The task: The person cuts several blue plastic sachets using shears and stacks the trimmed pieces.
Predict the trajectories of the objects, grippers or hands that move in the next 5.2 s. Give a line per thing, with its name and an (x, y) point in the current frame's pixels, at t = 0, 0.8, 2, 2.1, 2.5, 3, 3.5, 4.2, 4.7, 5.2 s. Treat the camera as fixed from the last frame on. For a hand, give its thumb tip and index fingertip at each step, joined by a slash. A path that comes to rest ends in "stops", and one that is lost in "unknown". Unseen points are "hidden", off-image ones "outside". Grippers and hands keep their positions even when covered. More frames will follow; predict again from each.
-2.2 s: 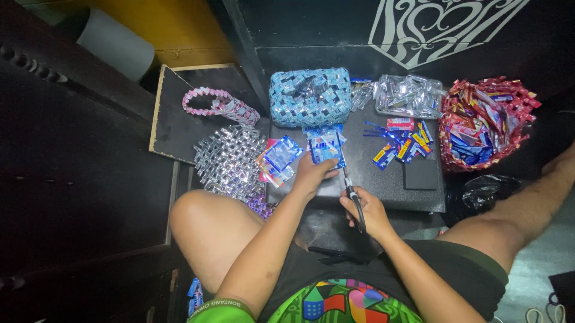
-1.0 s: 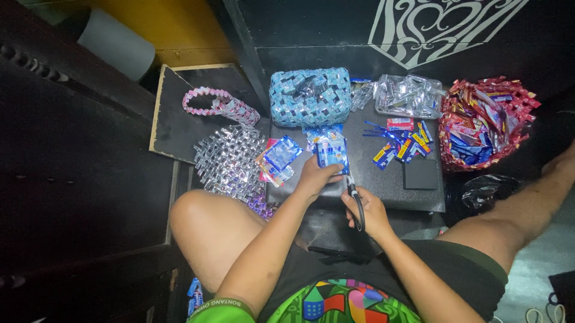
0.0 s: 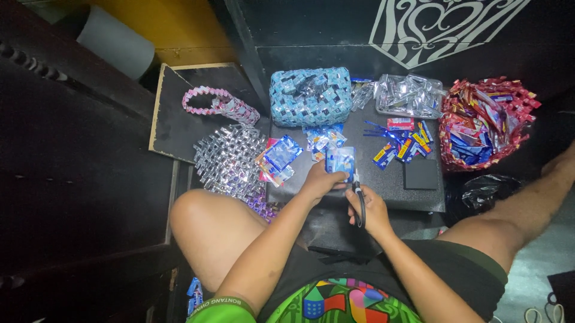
black-handled shears: (358, 188) (356, 162) (348, 187) (348, 187) (348, 187) (349, 185) (358, 181) (359, 188) (361, 174) (371, 145)
blue plastic sachet: (340, 162) (326, 147) (324, 149) (324, 149) (325, 151) (329, 154) (330, 156) (306, 140) (311, 141) (321, 143)
left hand: (347, 176)/(341, 168) (323, 154)/(321, 155) (329, 158)/(320, 153) (329, 159)/(320, 153) (330, 159)/(321, 154) (336, 164)/(327, 157) (334, 165)/(325, 158) (309, 146)/(306, 146) (311, 149)/(304, 143) (331, 153)/(321, 149)
right hand: (348, 193)/(349, 196) (345, 168)/(357, 162) (342, 191)/(340, 188) (342, 191)/(340, 188) (342, 192)/(340, 190) (343, 190)/(342, 189) (347, 191)/(352, 190) (349, 202)/(358, 202) (350, 184)/(360, 178) (357, 157)/(374, 147)

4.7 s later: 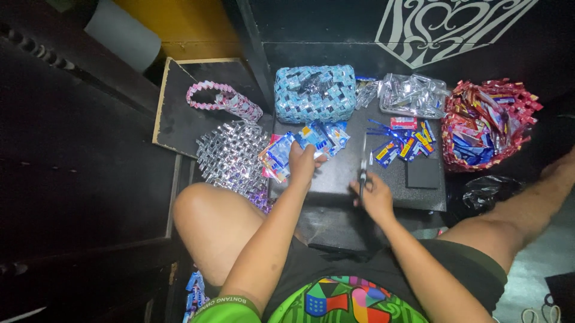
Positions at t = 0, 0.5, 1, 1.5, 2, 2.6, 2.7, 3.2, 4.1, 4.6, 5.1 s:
black-handled shears: (363, 172) (373, 143) (347, 183) (346, 182) (346, 183) (346, 183) (345, 183) (344, 183) (345, 181) (348, 179) (349, 178)
blue plastic sachet: (314, 139) (323, 141) (322, 142) (322, 141) (322, 142) (320, 142) (319, 142) (320, 142) (324, 145) (329, 147) (332, 150)
left hand: (313, 146)/(306, 141) (333, 151)/(323, 147) (332, 152)/(321, 146) (332, 153)/(322, 148) (332, 153)/(321, 148) (330, 152)/(319, 146) (329, 151)/(318, 145) (330, 151)/(318, 147) (335, 157)/(324, 149) (338, 159)/(328, 152) (341, 164)/(332, 156)
right hand: (352, 182)/(361, 177) (359, 155)/(376, 146) (343, 188)/(339, 184) (344, 187)/(338, 185) (343, 189)/(338, 185) (344, 187)/(337, 186) (343, 188)/(337, 187) (341, 190)/(337, 188) (342, 187)/(338, 186) (344, 185)/(340, 185) (345, 182)/(342, 184)

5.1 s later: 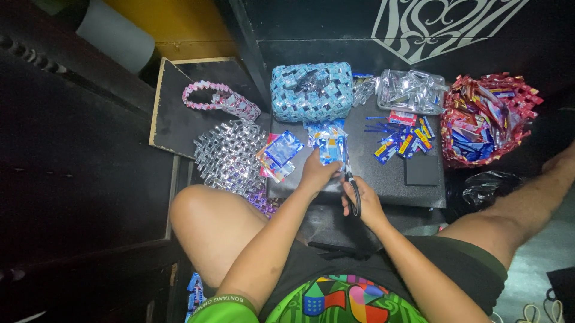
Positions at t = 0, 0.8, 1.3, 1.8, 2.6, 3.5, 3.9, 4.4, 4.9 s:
black-handled shears: (349, 178) (351, 177) (353, 169) (380, 156) (335, 183) (334, 178) (334, 177) (333, 171) (355, 167)
blue plastic sachet: (332, 150) (331, 150) (324, 145) (317, 147) (325, 141) (327, 142) (328, 145) stops
thin blue sachet strip: hidden hidden (343, 172) (368, 147) stops
left hand: (340, 164)/(331, 155) (339, 164)/(331, 157) (332, 156)/(324, 154) (319, 145)/(316, 150) (321, 148)/(314, 146) (325, 150)/(317, 148) (327, 151)/(320, 151) (326, 155)/(320, 154) (323, 152)/(319, 153)
right hand: (345, 182)/(341, 184) (345, 185)/(345, 185) (339, 184)/(349, 176) (368, 155)/(389, 151) (328, 189)/(326, 183) (330, 184)/(328, 180) (329, 183)/(328, 179) (328, 180)/(327, 179) (343, 176)/(351, 173)

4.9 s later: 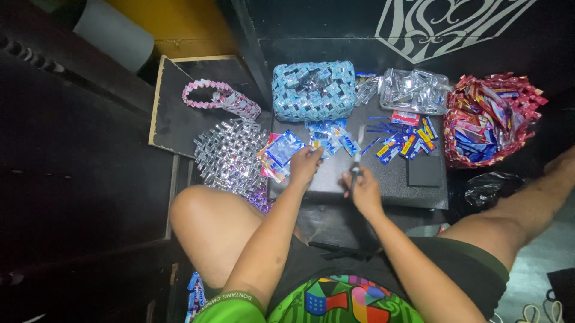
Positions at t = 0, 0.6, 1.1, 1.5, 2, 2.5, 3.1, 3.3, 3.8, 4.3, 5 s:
black-handled shears: (355, 165) (352, 127) (369, 139) (388, 144) (378, 155) (374, 151) (402, 151) (402, 153) (399, 150) (376, 183) (365, 183)
blue plastic sachet: (285, 146) (285, 146) (279, 145) (287, 145) (286, 144) (333, 153) (359, 151) (365, 149) (360, 147) (342, 134) (345, 137)
left hand: (322, 150)/(318, 150) (319, 158)/(313, 138) (297, 147)/(295, 140) (288, 157)/(273, 144) (280, 144)/(274, 143) (326, 155)/(321, 147) (344, 160)/(355, 152) (361, 167)/(333, 138) (362, 155)/(357, 161) (348, 148)/(345, 150) (352, 150)/(347, 148)
right hand: (343, 174)/(351, 170) (340, 139)/(356, 131) (358, 147)/(375, 140) (373, 151)/(393, 143) (363, 161)/(382, 153) (354, 156)/(368, 146) (380, 155)/(389, 150) (378, 159)/(393, 149) (375, 160)/(390, 148) (369, 186)/(364, 180) (355, 188)/(353, 184)

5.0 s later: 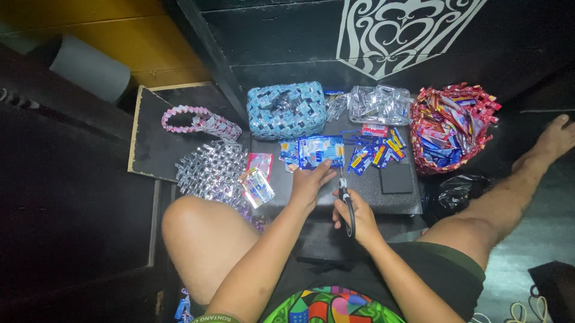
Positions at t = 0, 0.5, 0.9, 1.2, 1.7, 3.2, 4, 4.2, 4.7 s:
black-handled shears: (345, 195) (347, 187) (349, 182) (352, 183) (374, 167) (335, 192) stops
blue plastic sachet: (321, 152) (326, 154) (328, 159) (325, 162) (332, 175) (308, 139) (318, 141) stops
left hand: (330, 164)/(326, 162) (334, 165)/(331, 164) (337, 168)/(333, 168) (333, 171)/(329, 170) (321, 180)/(323, 169) (319, 145)/(313, 145) (325, 147)/(319, 148) stops
right hand: (335, 200)/(334, 197) (339, 193)/(337, 192) (341, 185)/(340, 188) (343, 186)/(343, 188) (360, 178)/(363, 170) (326, 202)/(325, 195) (329, 195)/(326, 190) stops

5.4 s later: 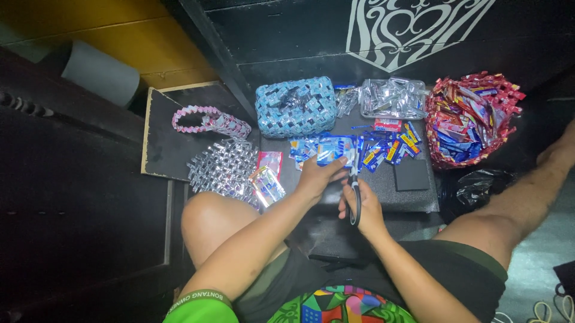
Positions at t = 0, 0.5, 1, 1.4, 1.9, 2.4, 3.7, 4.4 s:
black-handled shears: (354, 180) (359, 179) (376, 140) (365, 175) (340, 188) (341, 187) stops
blue plastic sachet: (337, 151) (324, 140) (302, 130) (318, 141) (314, 145) (315, 146) (320, 151) (322, 154)
left hand: (347, 158)/(339, 160) (332, 150)/(318, 140) (308, 140)/(304, 135) (323, 150)/(319, 143) (324, 151)/(314, 144) (326, 153)/(315, 145) (329, 159)/(318, 151) (333, 162)/(322, 153)
right hand: (346, 185)/(343, 185) (344, 187)/(356, 182) (359, 151)/(383, 141) (350, 190)/(361, 176) (338, 195)/(332, 189) stops

